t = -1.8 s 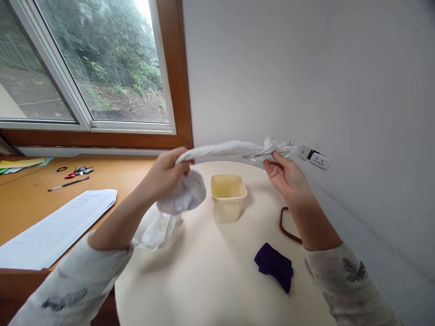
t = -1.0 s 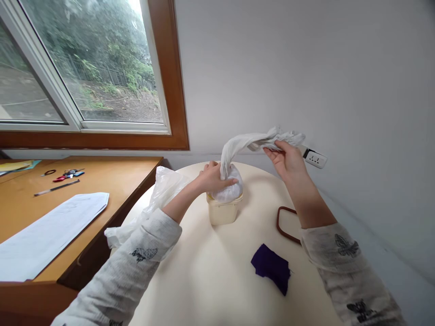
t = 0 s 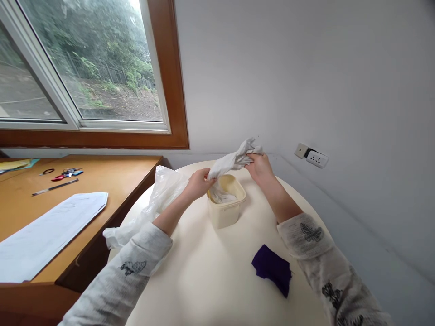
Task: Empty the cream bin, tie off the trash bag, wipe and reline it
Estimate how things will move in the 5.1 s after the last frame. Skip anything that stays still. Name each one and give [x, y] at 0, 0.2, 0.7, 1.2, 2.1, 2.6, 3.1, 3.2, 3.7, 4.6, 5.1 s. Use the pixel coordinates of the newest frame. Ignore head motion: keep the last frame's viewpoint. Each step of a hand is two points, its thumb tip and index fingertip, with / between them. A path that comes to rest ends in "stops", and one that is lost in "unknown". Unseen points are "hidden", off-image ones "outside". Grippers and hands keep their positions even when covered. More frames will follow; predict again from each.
white plastic bin liner: [224, 169] [227, 167] [222, 162] [215, 172] [208, 170] [214, 181] [218, 204] [216, 206] [213, 188] [214, 207] [206, 222]
right hand: [247, 153]/[247, 149] [249, 147]/[251, 142] [240, 140]/[230, 151] [220, 167]/[214, 157] [257, 168]/[262, 172] [273, 150]/[270, 149] [239, 189]/[239, 198] [238, 192]/[238, 200] [256, 173]/[249, 172] [228, 165]/[229, 165] [227, 181]/[230, 184]

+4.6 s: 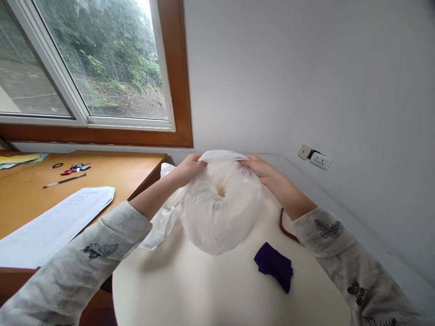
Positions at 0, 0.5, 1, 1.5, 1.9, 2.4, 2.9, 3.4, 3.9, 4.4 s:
white plastic bin liner: [222, 201] [213, 216] [216, 220] [214, 223] [214, 225] [215, 237] [214, 231] [218, 233] [220, 236] [222, 234]
small cream bin: [231, 203] [231, 203] [231, 203] [231, 203] [231, 203] [217, 215] [217, 215] [220, 215] [224, 218] [226, 216]
left hand: [209, 164]/[212, 164] [196, 186]/[197, 187] [202, 177]/[200, 182] [194, 201]/[192, 201] [186, 198]/[180, 182] [220, 229]/[208, 205] unknown
right hand: [234, 162]/[234, 163] [232, 178]/[234, 182] [238, 187]/[239, 195] [236, 202]/[237, 204] [248, 190]/[250, 180] [219, 233]/[228, 207] [239, 229]/[243, 196] [240, 199]/[223, 198] [247, 203]/[240, 198] [238, 193]/[235, 198]

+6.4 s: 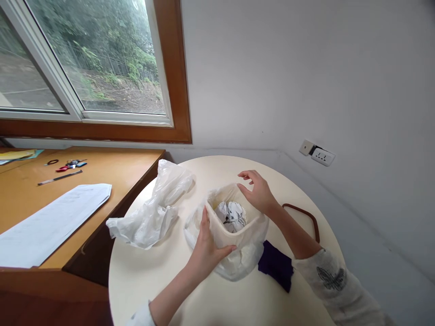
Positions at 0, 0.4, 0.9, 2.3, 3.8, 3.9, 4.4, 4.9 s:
small cream bin: [233, 220] [232, 220] [236, 208] stops
brown bin rim ring: [300, 224] [300, 224] [300, 224] [292, 198] [235, 195] [235, 196] [236, 196] [279, 163]
left hand: [233, 244]/[204, 207] [226, 240]/[206, 204] [223, 234]/[204, 199] [218, 223]/[220, 200] [214, 180]/[219, 176] [215, 182]/[220, 177] [213, 183]/[220, 178] [212, 181]/[209, 189]
right hand: [240, 185]/[237, 176] [229, 220]/[230, 222] unknown

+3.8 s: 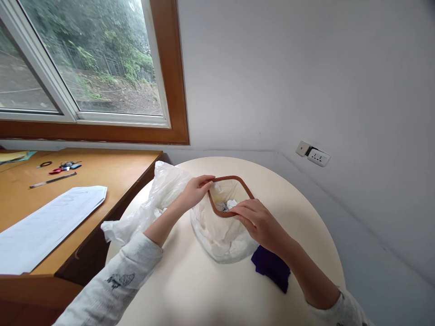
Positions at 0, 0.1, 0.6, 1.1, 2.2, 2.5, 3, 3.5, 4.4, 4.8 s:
white plastic bin liner: [223, 228] [223, 228] [223, 228] [223, 228] [231, 219] [232, 220] [233, 221] [232, 221] stops
brown bin rim ring: [231, 197] [231, 197] [232, 197] [275, 164] [244, 172] [241, 173] [240, 175] [240, 176] [239, 180] [229, 194]
left hand: [211, 182]/[216, 178] [212, 184]/[217, 179] [210, 185]/[217, 179] [209, 182]/[206, 190] [205, 188]/[200, 200] [213, 204]/[205, 215] [224, 190]/[225, 177] [223, 188]/[219, 177] [219, 164]/[216, 171] [223, 163]/[217, 171]
right hand: [239, 216]/[230, 214] [238, 217]/[229, 215] [237, 218]/[230, 214] [260, 176]/[262, 173] [244, 179]/[248, 184] [242, 182]/[240, 180] [244, 185]/[237, 182] unknown

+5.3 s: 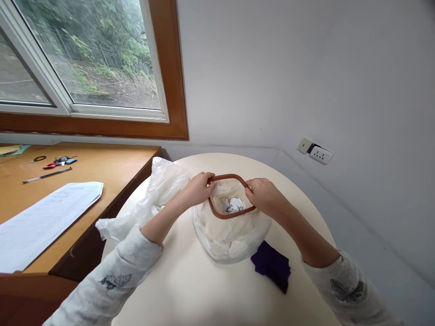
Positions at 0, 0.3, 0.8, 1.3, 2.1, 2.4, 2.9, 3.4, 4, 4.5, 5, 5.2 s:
brown bin rim ring: [232, 197] [235, 196] [235, 197] [236, 199] [236, 198] [236, 199] [235, 198] [238, 199] [241, 186] [203, 167] [216, 175] [238, 186]
left hand: [217, 181]/[219, 181] [216, 178]/[223, 178] [218, 177]/[225, 180] [219, 179]/[223, 185] [217, 179]/[224, 180] [219, 179]/[228, 180] [221, 179]/[231, 182] [223, 179]/[233, 180] [220, 166]/[229, 163] [201, 163]/[202, 158] [206, 168]/[208, 164] [219, 173]/[225, 172]
right hand: [250, 188]/[249, 195] [256, 189]/[252, 193] [256, 191]/[253, 192] [257, 193]/[252, 191] [247, 192]/[243, 178] [234, 209]/[237, 187] [237, 207]/[236, 193] [244, 187]/[239, 175] [258, 170]/[253, 158] [234, 186]/[226, 181] [237, 179]/[228, 172] [258, 163]/[247, 158]

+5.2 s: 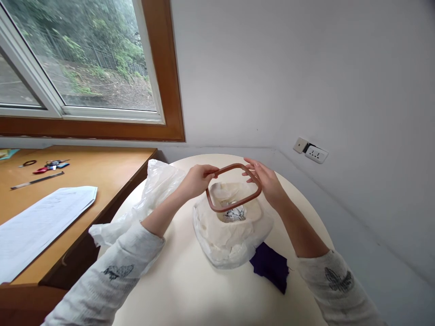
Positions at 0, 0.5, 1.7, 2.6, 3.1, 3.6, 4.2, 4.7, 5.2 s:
white plastic bin liner: [230, 228] [230, 228] [230, 228] [214, 221] [219, 192] [213, 179] stops
small cream bin: [236, 216] [236, 216] [234, 214] [216, 200] [216, 178] [211, 168] stops
brown bin rim ring: [234, 187] [236, 200] [235, 202] [215, 186] [214, 167] [210, 158] stops
purple cloth: [270, 266] [270, 266] [270, 266] [270, 266] [265, 259] [247, 234] [207, 241] [197, 209] [190, 210]
left hand: [215, 175]/[221, 173] [219, 181]/[228, 183] [218, 184]/[223, 185] [205, 205]/[208, 197] [216, 179]/[215, 178] [220, 185]/[222, 177] [207, 225]/[206, 234] [197, 204]/[200, 199] [185, 246]/[187, 248]
right hand: [254, 164]/[243, 160] [252, 188]/[244, 180] [255, 187]/[248, 178] [254, 220]/[250, 224] [268, 270]/[260, 258] [253, 226]/[249, 234] [211, 225]/[210, 233] [217, 217]/[220, 222] [242, 234]/[246, 246]

